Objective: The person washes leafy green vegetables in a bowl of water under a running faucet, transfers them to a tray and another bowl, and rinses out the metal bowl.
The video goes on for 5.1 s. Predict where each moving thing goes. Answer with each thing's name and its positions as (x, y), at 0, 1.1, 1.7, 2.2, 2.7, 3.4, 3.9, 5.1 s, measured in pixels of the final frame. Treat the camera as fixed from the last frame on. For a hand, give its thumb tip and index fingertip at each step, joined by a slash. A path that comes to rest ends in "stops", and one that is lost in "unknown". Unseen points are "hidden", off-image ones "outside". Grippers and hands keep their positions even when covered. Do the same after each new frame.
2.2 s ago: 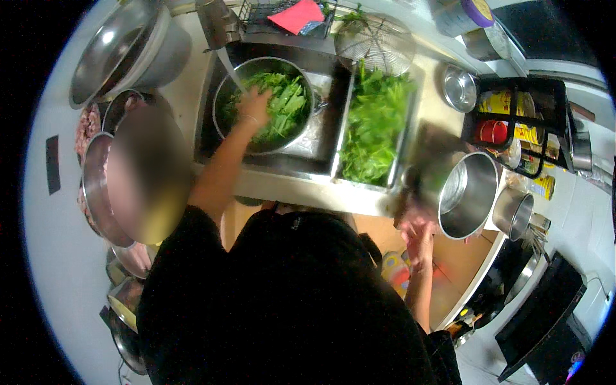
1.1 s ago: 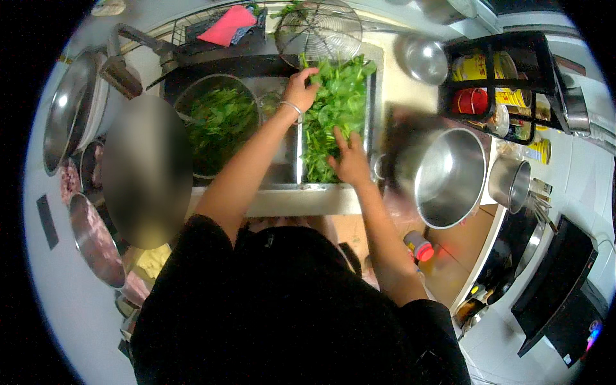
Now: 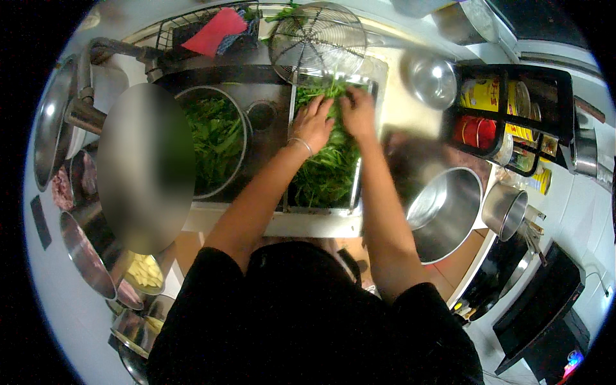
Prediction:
bunch of leafy greens with stems: (214, 140) (208, 138) (209, 130) (214, 139) (219, 128) (197, 142) (221, 131) (220, 131)
pile of leafy greens: (325, 149) (294, 151) stops
left hand: (331, 118)/(330, 99) (184, 143)/(175, 139) (207, 143)/(192, 129) (194, 144)/(183, 128) (209, 126)/(199, 117) (170, 151)/(169, 135) (206, 132)/(196, 122) (213, 132)/(191, 120)
right hand: (345, 96)/(350, 88) (209, 130)/(222, 99) (207, 131)/(202, 115) (190, 146)/(181, 119) (218, 156)/(228, 118) (196, 159)/(184, 116) (226, 148)/(236, 118) (220, 144)/(244, 110)

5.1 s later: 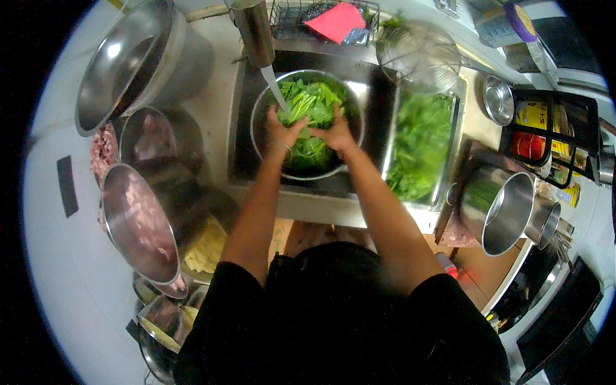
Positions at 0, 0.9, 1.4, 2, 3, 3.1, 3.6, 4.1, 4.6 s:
bunch of leafy greens with stems: (308, 120) (301, 125) (297, 134) (303, 133) (307, 129) (307, 128) (294, 123) (306, 127) (306, 124)
left hand: (304, 119)/(276, 106) (273, 125)/(268, 119) (272, 122)/(282, 121) (301, 129)/(284, 117) (280, 100)/(280, 104) (280, 96)/(285, 104) (260, 98)/(276, 100) (293, 114)/(275, 110) (286, 116)/(281, 110)
right hand: (311, 132)/(336, 104) (303, 136)/(325, 106) (299, 109)/(304, 99) (298, 95)/(303, 96) (314, 105)/(332, 98) (307, 106)/(321, 100) (304, 131)/(311, 100) (316, 120)/(329, 97) (313, 119)/(324, 100)

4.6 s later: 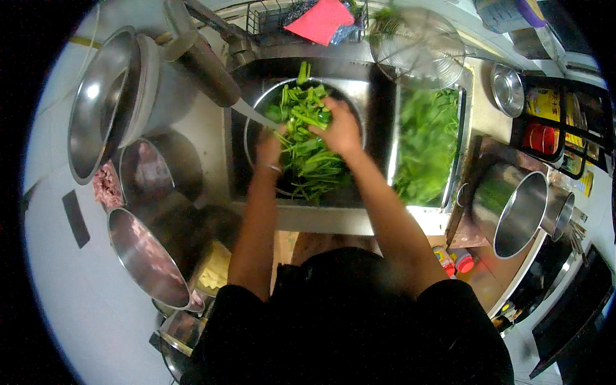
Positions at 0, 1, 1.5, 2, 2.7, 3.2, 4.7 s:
bunch of leafy greens with stems: (304, 133) (307, 128) (309, 120) (298, 125) (303, 128) (304, 138) (304, 138)
left hand: (283, 126)/(277, 119) (297, 147)/(292, 115) (302, 144)/(287, 115) (322, 149)/(300, 125) (323, 144)/(301, 125) (309, 125)/(306, 119) (279, 137)/(277, 129)
right hand: (311, 127)/(321, 106) (313, 149)/(316, 117) (317, 166)/(303, 143) (315, 116)/(316, 117) (319, 122)/(316, 113) (321, 128)/(324, 123) (338, 120)/(340, 117)

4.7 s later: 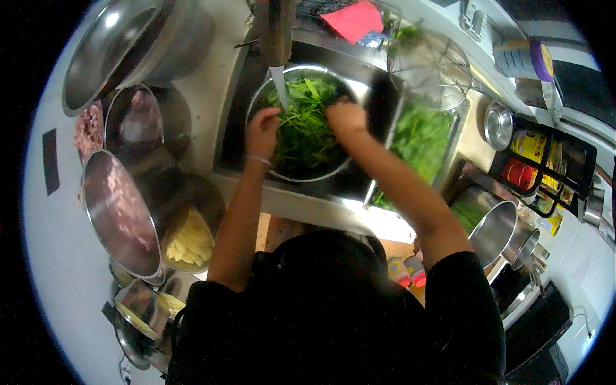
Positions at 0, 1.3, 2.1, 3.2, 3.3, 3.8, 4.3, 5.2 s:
bunch of leafy greens with stems: (304, 125) (310, 122) (303, 108) (308, 108) (311, 110) (301, 111) (305, 115) (305, 107)
left hand: (279, 117)/(279, 109) (287, 102)/(277, 92) (284, 100)/(284, 98) (291, 134)/(287, 85) (307, 137)/(301, 86) (264, 114)/(270, 128) (294, 114)/(264, 111) (285, 136)/(293, 109)
right hand: (337, 115)/(338, 113) (332, 86)/(341, 78) (307, 139)/(315, 99) (311, 134)/(330, 103) (322, 136)/(342, 102) (308, 131)/(319, 102) (321, 115)/(307, 124) (316, 129)/(306, 104)

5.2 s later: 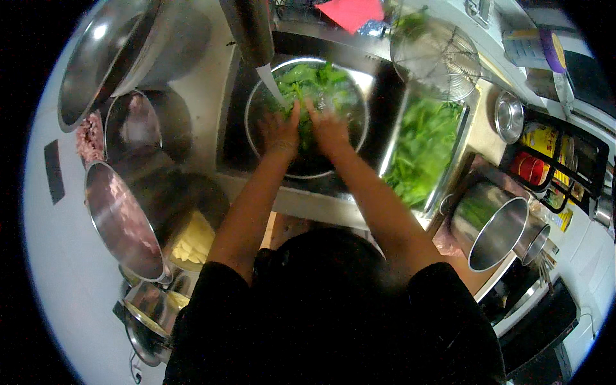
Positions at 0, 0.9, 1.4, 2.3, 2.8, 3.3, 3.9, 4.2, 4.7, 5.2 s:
bunch of leafy greens with stems: (308, 101) (309, 116) (310, 113) (287, 101) (312, 111) (312, 115) (317, 115) (316, 117) (310, 107) (308, 110)
empty deep steel pot: (491, 228) (491, 228) (491, 228) (491, 228) (491, 228) (482, 191) (457, 162) stops
left hand: (289, 131)/(296, 103) (294, 135)/(294, 89) (287, 111)/(288, 101) (331, 120)/(320, 91) (316, 123)/(311, 96) (288, 119)/(270, 86) (299, 122)/(308, 97) (298, 129)/(290, 95) (301, 109)/(277, 104) (286, 112)/(276, 102)
right hand: (320, 122)/(309, 97) (310, 124)/(308, 73) (311, 111)/(309, 90) (346, 100)/(349, 98) (473, 250)/(453, 229) (457, 235)/(451, 234) (452, 237)/(418, 236) (380, 161)/(362, 166) (310, 118)/(338, 89) (320, 117)/(333, 94)

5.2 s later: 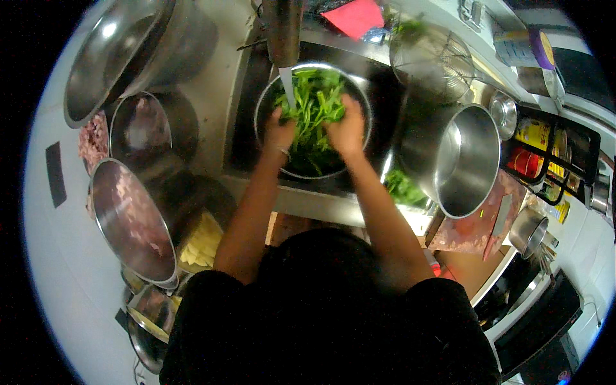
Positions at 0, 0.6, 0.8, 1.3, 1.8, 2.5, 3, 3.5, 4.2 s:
bunch of leafy greens with stems: (313, 114) (317, 118) (311, 120) (309, 121) (320, 108) (308, 114) (316, 117) (319, 108) (341, 106)
left hand: (291, 116)/(281, 107) (295, 93)/(285, 91) (287, 84)/(284, 88) (283, 103)/(289, 104) (304, 128)/(300, 101) (238, 45)/(247, 34) (303, 100)/(281, 99) (290, 112)/(289, 105) (279, 118)/(288, 80)
right hand: (325, 120)/(337, 98) (327, 96)/(343, 86) (310, 85)/(320, 93) (307, 151)/(307, 120) (307, 138)/(309, 123) (312, 143)/(325, 105) (335, 112)/(344, 123) (321, 120)/(328, 115) (332, 141)/(364, 110)

